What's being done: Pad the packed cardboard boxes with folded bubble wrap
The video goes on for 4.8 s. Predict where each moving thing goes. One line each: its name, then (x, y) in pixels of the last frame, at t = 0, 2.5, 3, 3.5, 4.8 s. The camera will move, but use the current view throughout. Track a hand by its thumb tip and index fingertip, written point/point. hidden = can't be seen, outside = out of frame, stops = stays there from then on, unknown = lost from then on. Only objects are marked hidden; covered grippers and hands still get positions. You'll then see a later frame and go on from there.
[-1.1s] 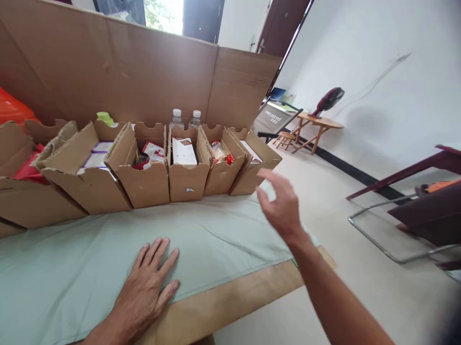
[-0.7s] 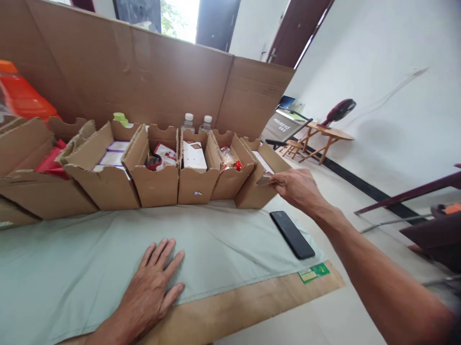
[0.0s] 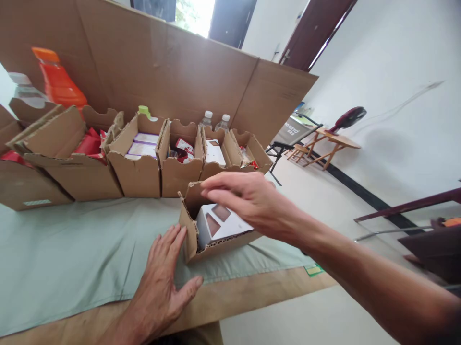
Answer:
cardboard box with white carton: (220, 220) (220, 192) stops
small bubble wrap sheet: hidden hidden (119, 265) (170, 262) (144, 260)
left hand: (191, 270)/(186, 230) outside (129, 276)/(135, 254) (125, 255)/(128, 235) (136, 252)/(148, 231)

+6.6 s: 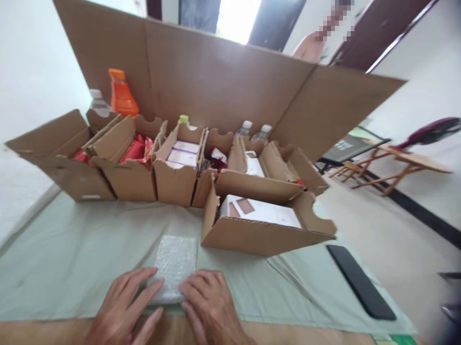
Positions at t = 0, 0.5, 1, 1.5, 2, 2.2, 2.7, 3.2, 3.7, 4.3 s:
small bubble wrap sheet: (175, 268) (176, 269) (175, 276) (173, 267) (167, 281) (179, 299) (287, 210) (231, 203) (222, 211) (221, 213)
left hand: (153, 297)/(164, 282) (164, 289)/(166, 268) (157, 281)/(168, 268) (154, 276)/(162, 264) (150, 290)/(168, 255) (155, 303)/(172, 298) (172, 294)/(180, 273) (173, 301)/(186, 290) (175, 301)/(187, 290) (173, 306)/(185, 289)
right hand: (187, 299)/(179, 294) (180, 297)/(182, 284) (192, 284)/(186, 272) (190, 269)/(184, 254) (187, 284)/(172, 273) (197, 311)/(187, 273) (301, 208)/(298, 195) (233, 197)/(230, 201) (226, 201)/(227, 211) (289, 205)/(280, 203)

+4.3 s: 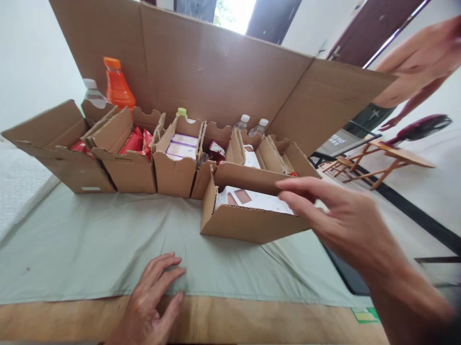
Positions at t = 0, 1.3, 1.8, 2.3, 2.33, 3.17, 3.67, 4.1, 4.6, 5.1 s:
cardboard box with white carton: (256, 206) (246, 217) (252, 234) (252, 229) (251, 229) (309, 261) (350, 285) (355, 234) (323, 190) (325, 180)
small bubble wrap sheet: (219, 200) (184, 222) (195, 245) (194, 242) (193, 242) (275, 284) (337, 316) hidden hidden hidden
left hand: (174, 286)/(185, 271) (192, 276)/(185, 237) (197, 285)/(191, 235) (186, 286)/(177, 242) (188, 287)/(178, 243) unknown
right hand: (282, 191)/(274, 191) (260, 258)/(259, 243) (261, 264)/(261, 251) (260, 268)/(263, 261) (259, 268)/(263, 261) unknown

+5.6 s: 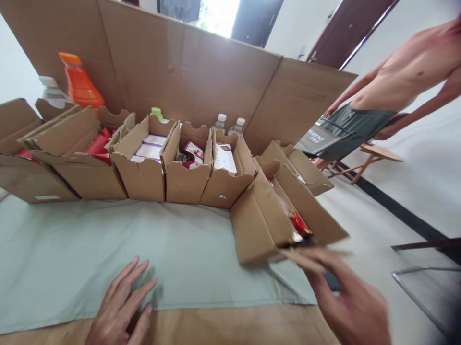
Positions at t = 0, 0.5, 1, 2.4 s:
cardboard box with red and clear snack bag: (288, 218) (356, 316) (262, 267) (188, 213)
left hand: (139, 303)/(155, 286) (244, 297)/(239, 238) (173, 292)/(163, 248) (133, 259)/(121, 237)
right hand: (298, 245)/(293, 241) (345, 341)/(373, 308) unknown

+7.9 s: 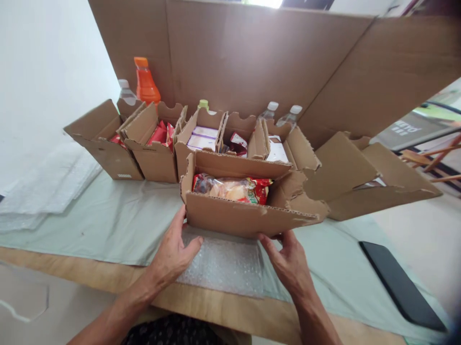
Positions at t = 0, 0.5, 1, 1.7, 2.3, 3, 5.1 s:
black smartphone: (401, 284) (401, 284) (389, 275) (294, 306) (299, 339) (302, 334) (379, 280)
left hand: (199, 231)/(191, 202) (168, 250)/(172, 237) (173, 258)/(177, 246) (248, 261)/(276, 264) (244, 266)/(284, 293) (251, 267)/(287, 292) outside
right hand: (258, 228)/(264, 229) (273, 276)/(267, 266) (374, 276)/(394, 277) (273, 311)/(301, 282) outside/(289, 311) outside (355, 329)/(340, 310)

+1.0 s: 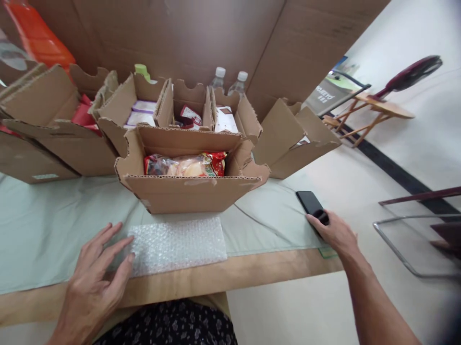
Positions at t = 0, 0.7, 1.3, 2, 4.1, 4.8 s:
small bubble wrap sheet: (177, 244) (177, 244) (177, 244) (177, 244) (177, 244) (171, 251)
black smartphone: (313, 210) (236, 262) (238, 289) (246, 280) (305, 216) (305, 216)
left hand: (130, 254)/(134, 240) (210, 232)/(235, 227) (207, 238)/(240, 249) (214, 236)/(243, 247) outside/(212, 336) (130, 273)/(145, 259)
right hand: (306, 213)/(317, 210) (233, 267)/(252, 236) (249, 289)/(245, 262) (260, 316)/(238, 313) (292, 256)/(283, 246) (223, 261)/(210, 262)

